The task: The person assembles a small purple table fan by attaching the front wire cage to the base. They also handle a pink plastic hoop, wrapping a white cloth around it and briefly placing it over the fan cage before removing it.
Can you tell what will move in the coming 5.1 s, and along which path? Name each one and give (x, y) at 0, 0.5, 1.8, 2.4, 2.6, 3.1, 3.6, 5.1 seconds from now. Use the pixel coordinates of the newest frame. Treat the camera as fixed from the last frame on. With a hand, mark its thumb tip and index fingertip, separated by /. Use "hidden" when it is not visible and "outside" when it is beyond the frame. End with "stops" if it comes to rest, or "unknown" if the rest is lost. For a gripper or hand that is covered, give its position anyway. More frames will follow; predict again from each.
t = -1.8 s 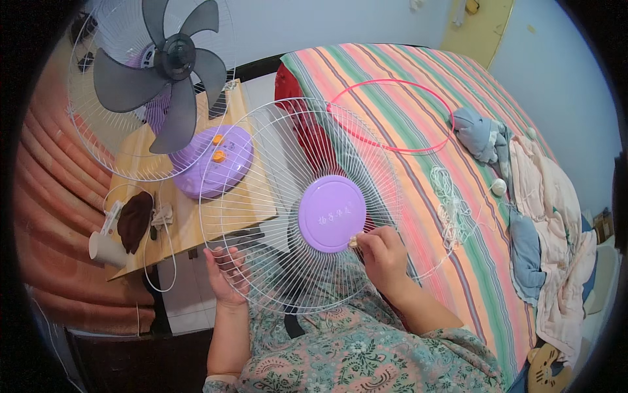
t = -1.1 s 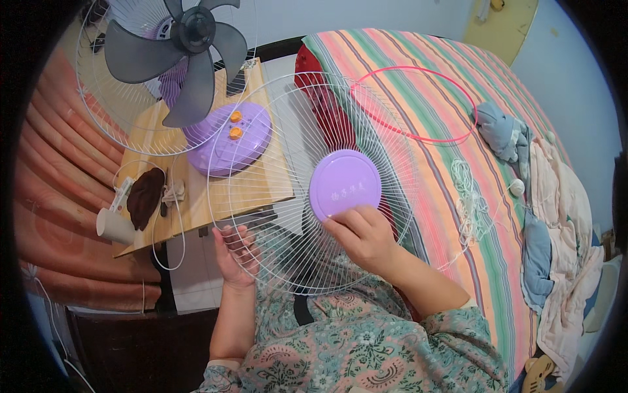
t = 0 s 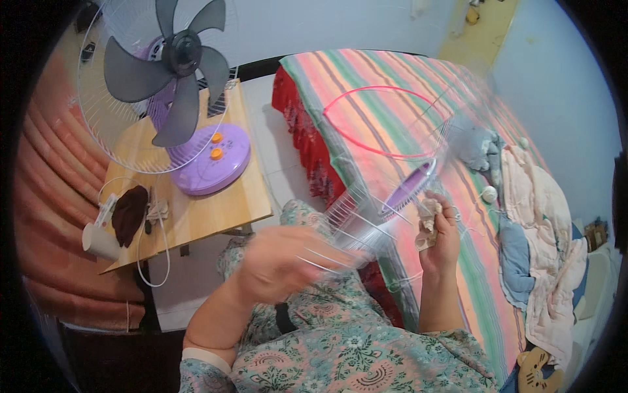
white wire fan cage with purple center cap: (404, 187) (381, 221) (378, 219) (379, 227) (377, 224) (377, 228) (377, 228) (381, 234)
small crumpled tissue wad: (427, 222) (435, 270) (369, 211) (380, 232) (387, 218) (371, 219) (360, 219) (399, 242)
left hand: (320, 284)/(339, 258) (346, 300)/(358, 288) (307, 224)/(307, 205) (298, 227)/(304, 204) (298, 227)/(308, 207) (297, 227)/(306, 206) (302, 225)/(310, 200) (302, 223)/(309, 202)
right hand: (440, 207)/(434, 194) (447, 253)/(433, 257) (374, 222)/(369, 211) (394, 241)/(382, 233) (390, 228)/(388, 220) (371, 232)/(366, 224) (366, 224)/(365, 218) (403, 248)/(402, 241)

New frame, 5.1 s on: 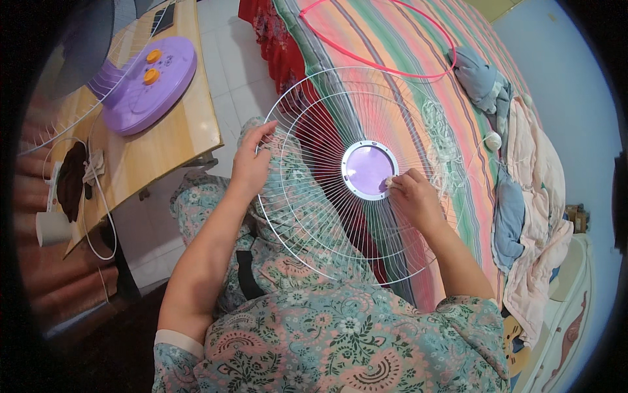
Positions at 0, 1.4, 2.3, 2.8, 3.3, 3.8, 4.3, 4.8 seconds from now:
white wire fan cage with purple center cap: (369, 170) (364, 157) (366, 157) (366, 156) (365, 159) (367, 159) (368, 165) (369, 167)
small crumpled tissue wad: (391, 183) (343, 164) (363, 139) (361, 136) (378, 142) (379, 148) (378, 166) (364, 181)
right hand: (394, 190)/(394, 181) (348, 168)/(346, 162) (364, 149)/(359, 143) (364, 135)/(369, 131) (385, 144)/(384, 140) (386, 150)/(382, 144) (386, 174)/(384, 170) (368, 183)/(373, 180)

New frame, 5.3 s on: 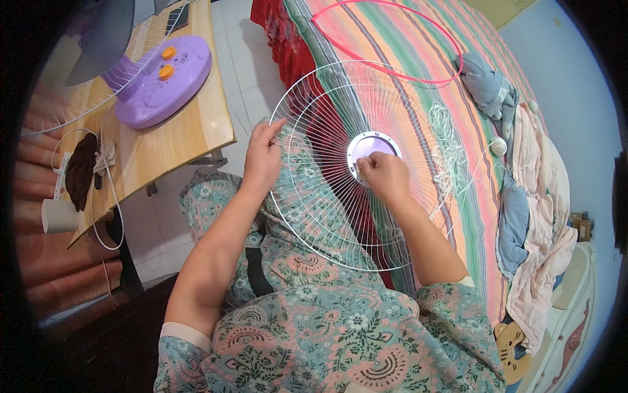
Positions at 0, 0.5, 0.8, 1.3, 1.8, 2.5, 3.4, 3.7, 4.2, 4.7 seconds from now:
white wire fan cage with purple center cap: (374, 159) (373, 158) (373, 158) (375, 159) (379, 155) (367, 153) (359, 157) (359, 157) (364, 154) (367, 150)
small crumpled tissue wad: (361, 168) (361, 161) (347, 161) (374, 138) (491, 161) (433, 148) (90, 158) stops
left hand: (274, 146)/(284, 122) (275, 148)/(284, 123) (275, 148)/(284, 121) (275, 151)/(282, 123) (263, 157)/(271, 123) (274, 160)/(269, 133) (97, 158)/(83, 153) (127, 176)/(121, 166) (301, 235)/(320, 226) (305, 235)/(316, 226)
right hand: (361, 162)/(369, 167) (364, 162)/(366, 157) (348, 160)/(354, 157) (379, 139)/(385, 139) (495, 161)/(490, 154) (447, 137)/(431, 130) (251, 165)/(241, 168) (296, 153)/(284, 156) (436, 164)/(429, 159) (463, 193)/(472, 180)

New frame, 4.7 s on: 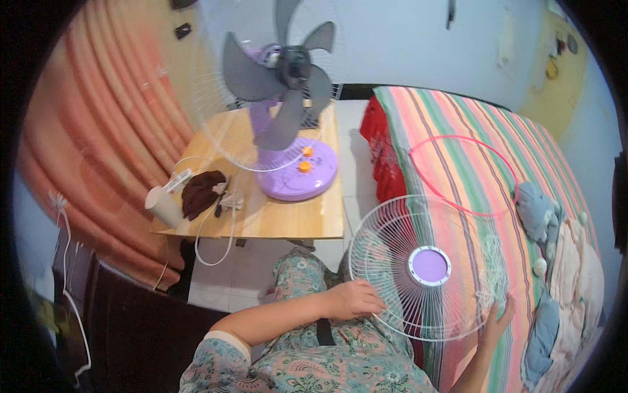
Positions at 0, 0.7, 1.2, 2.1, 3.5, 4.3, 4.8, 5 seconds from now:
white wire fan cage with purple center cap: (429, 266) (445, 249) (462, 233) (417, 245) (280, 98) stops
left hand: (369, 315)/(379, 311) (362, 249)/(369, 231) (342, 163)/(334, 153) (333, 231)/(324, 202) (165, 167)/(166, 153) (187, 158)/(185, 149) (186, 153)/(181, 144) (186, 150)/(180, 141)
right hand: (496, 305)/(506, 294) (500, 300)/(500, 284) (509, 295)/(509, 277) (510, 280)/(501, 264) (394, 117)/(412, 93) (375, 115)/(394, 93) (377, 113)/(395, 91) (379, 110)/(397, 90)

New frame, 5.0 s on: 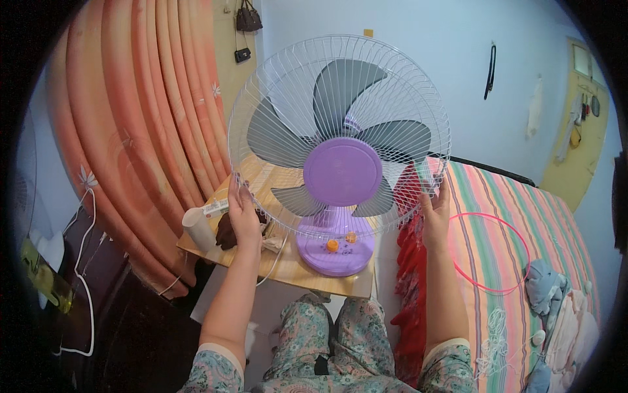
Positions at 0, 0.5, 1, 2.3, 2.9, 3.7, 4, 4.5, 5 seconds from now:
white wire fan cage with purple center cap: (342, 168) (337, 208) (322, 272) (444, 351) (510, 379) (511, 371) stops
pink plastic hoop: (486, 253) (486, 253) (486, 253) (486, 253) (486, 253) (481, 254) (513, 246) (508, 271) (384, 231)
left hand: (243, 188)/(237, 176) (233, 220)/(228, 204) (207, 259)/(216, 247) (379, 380)/(378, 355) (411, 344)/(424, 339) (367, 321)/(373, 318) (381, 324)/(388, 317) (389, 292)/(398, 278) (268, 297)/(280, 283)
right hand: (423, 193)/(440, 174) (418, 227)/(440, 206) (451, 281)/(459, 272) (524, 377)/(503, 363) outside (481, 284)/(483, 282) (551, 277)/(550, 272) unknown

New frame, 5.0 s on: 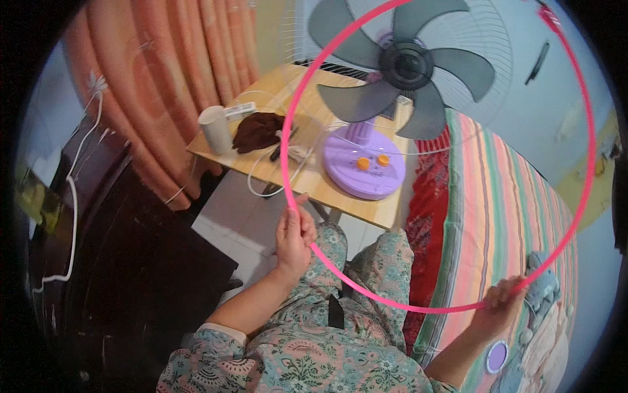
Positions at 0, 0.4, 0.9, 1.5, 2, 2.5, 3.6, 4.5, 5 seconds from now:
pink plastic hoop: (438, 155) (361, 155) (460, 232) (442, 256) (440, 244) (448, 238) (464, 239) (471, 245) (466, 234)
white cloth wipe: (298, 154) (298, 154) (298, 154) (298, 154) (293, 152) (362, 260) (407, 279) (411, 295) (410, 300)
left hand: (290, 209)/(305, 195) (257, 215)/(269, 206) (367, 239)/(374, 223) (344, 194)/(346, 189) (284, 151)/(287, 147) (353, 235)/(356, 228) (401, 277)/(404, 273) (421, 252)/(421, 260) (407, 219)/(399, 249)
right hand: (524, 291)/(519, 277) (459, 260)/(456, 244) (488, 302)/(490, 295) (478, 299)/(481, 296) (474, 289)/(484, 281) (391, 280)/(398, 249) (408, 286)/(414, 280) (405, 304)/(412, 300) (411, 308)/(416, 304)

